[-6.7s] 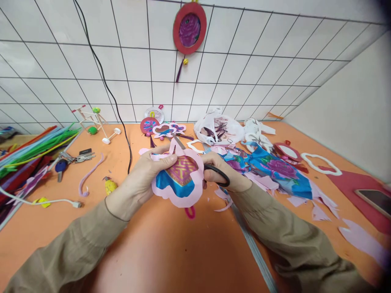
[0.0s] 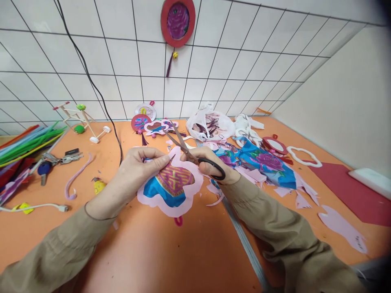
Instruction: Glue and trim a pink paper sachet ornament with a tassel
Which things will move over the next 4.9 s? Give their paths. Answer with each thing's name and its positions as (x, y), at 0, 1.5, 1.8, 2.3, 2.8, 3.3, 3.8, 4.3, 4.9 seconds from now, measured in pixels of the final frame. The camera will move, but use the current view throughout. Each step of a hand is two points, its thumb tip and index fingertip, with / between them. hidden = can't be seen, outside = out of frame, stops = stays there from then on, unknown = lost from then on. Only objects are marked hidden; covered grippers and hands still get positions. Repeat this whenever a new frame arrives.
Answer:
pink paper sachet ornament with tassel: (171, 184) (170, 182) (173, 182) (177, 184) (173, 182) (164, 182) (160, 184) (167, 194) (170, 180)
black-handled scissors: (194, 158) (186, 157) (185, 156) (182, 153) (184, 155) (184, 158) (189, 149) (192, 154) (201, 144)
left hand: (177, 155)/(170, 169) (172, 153)/(168, 164) (174, 154)/(167, 166) (176, 156)/(169, 169) (174, 155)/(167, 166) (167, 156)/(163, 165) (169, 156)/(162, 167) (178, 170)/(174, 163) (171, 155)/(163, 164)
right hand: (200, 168)/(183, 168) (176, 174)/(185, 173) (176, 170)/(191, 172) (179, 165)/(195, 169) (176, 176)/(192, 173) (177, 171)/(177, 173) (179, 157)/(179, 155) (184, 171)/(177, 159) (188, 163)/(185, 150)

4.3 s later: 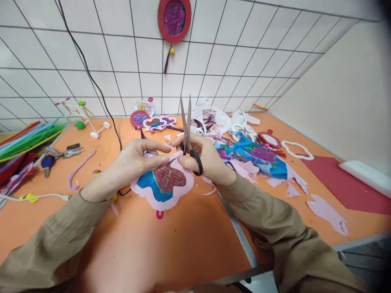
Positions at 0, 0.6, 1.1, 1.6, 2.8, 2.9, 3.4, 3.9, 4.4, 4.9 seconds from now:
pink paper sachet ornament with tassel: (164, 181) (167, 167) (169, 155) (162, 153) (171, 175) (170, 175) (171, 171) (168, 168) (169, 169) (160, 178)
black-handled scissors: (188, 144) (196, 133) (204, 140) (201, 134) (191, 140) (190, 140) (194, 136) (192, 137) (189, 140) (182, 143)
left hand: (174, 158)/(171, 153) (168, 144)/(161, 153) (175, 157)/(170, 154) (165, 148)/(161, 148) (175, 161)/(168, 171) (174, 157)/(168, 170) (174, 152)/(168, 166) (167, 145)/(161, 154) (162, 152)/(158, 156) (162, 152)/(146, 164)
right hand: (179, 160)/(174, 149) (183, 153)/(181, 141) (185, 149)/(184, 137) (183, 152)/(182, 140) (185, 156)/(178, 149) (185, 157)/(179, 150) (186, 153)/(180, 143) (186, 153)/(179, 145) (184, 153)/(177, 144) (174, 156)/(173, 145)

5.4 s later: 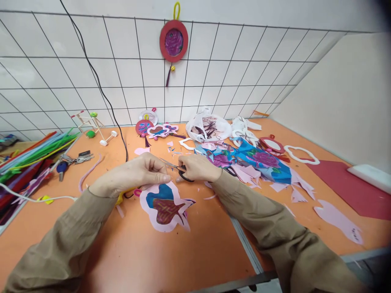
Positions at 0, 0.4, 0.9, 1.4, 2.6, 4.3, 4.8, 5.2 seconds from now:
pink paper sachet ornament with tassel: (163, 206) (168, 215) (169, 212) (166, 209) (160, 186) (166, 192) (170, 205) (170, 210)
bunch of dark purple threads: (210, 128) (210, 128) (210, 128) (210, 128) (210, 128) hidden (211, 117) (203, 123)
left hand: (174, 178)/(162, 188) (179, 189)/(166, 196) (180, 187)/(167, 194) (177, 184)/(164, 193) (171, 163)/(160, 171) (176, 177)/(167, 187) (181, 191)/(170, 199) (180, 172)/(178, 161)
right hand: (177, 181)/(181, 168) (180, 188)/(180, 170) (177, 185)/(181, 171) (178, 179)/(182, 169) (167, 181)/(171, 178) unknown

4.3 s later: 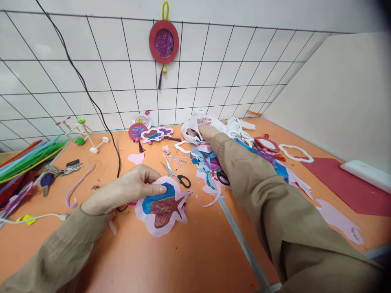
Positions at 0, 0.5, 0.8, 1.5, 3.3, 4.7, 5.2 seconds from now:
pink paper sachet ornament with tassel: (161, 207) (165, 221) (166, 226) (166, 226) (166, 226) (169, 202) (171, 188)
black-handled scissors: (173, 174) (173, 174) (173, 174) (173, 174) (173, 174) (178, 175) (189, 166)
bunch of dark purple threads: hidden (206, 120) (198, 129) (173, 189) outside stops
left hand: (171, 189)/(161, 200) (177, 204)/(166, 213) (176, 181)/(173, 168) (179, 177)/(176, 176) (114, 149)/(111, 153) (171, 192)/(163, 186) (170, 168)/(164, 167)

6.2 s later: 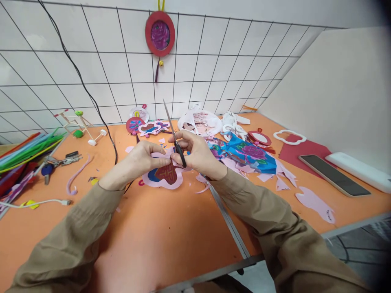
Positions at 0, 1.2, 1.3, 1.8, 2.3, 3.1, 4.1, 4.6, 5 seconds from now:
pink paper sachet ornament with tassel: (163, 172) (152, 162) (146, 155) (148, 165) (153, 167) (154, 166) (155, 168) (151, 169) (151, 169)
black-handled scissors: (175, 142) (179, 142) (191, 134) (173, 145) (171, 158) stops
left hand: (173, 163)/(169, 164) (157, 139)/(153, 146) (153, 135)/(150, 145) (153, 141)/(149, 147) (163, 143)/(158, 150) (165, 143)/(158, 151) (163, 146)/(159, 151) (162, 141)/(155, 155) (161, 141)/(154, 156)
right hand: (173, 157)/(170, 142) (182, 152)/(172, 148) (192, 143)/(181, 137) (177, 158)/(169, 149) (167, 170)/(161, 161) (169, 171)/(160, 160) (169, 172)/(162, 160) (169, 174)/(160, 164) (168, 173)/(162, 166)

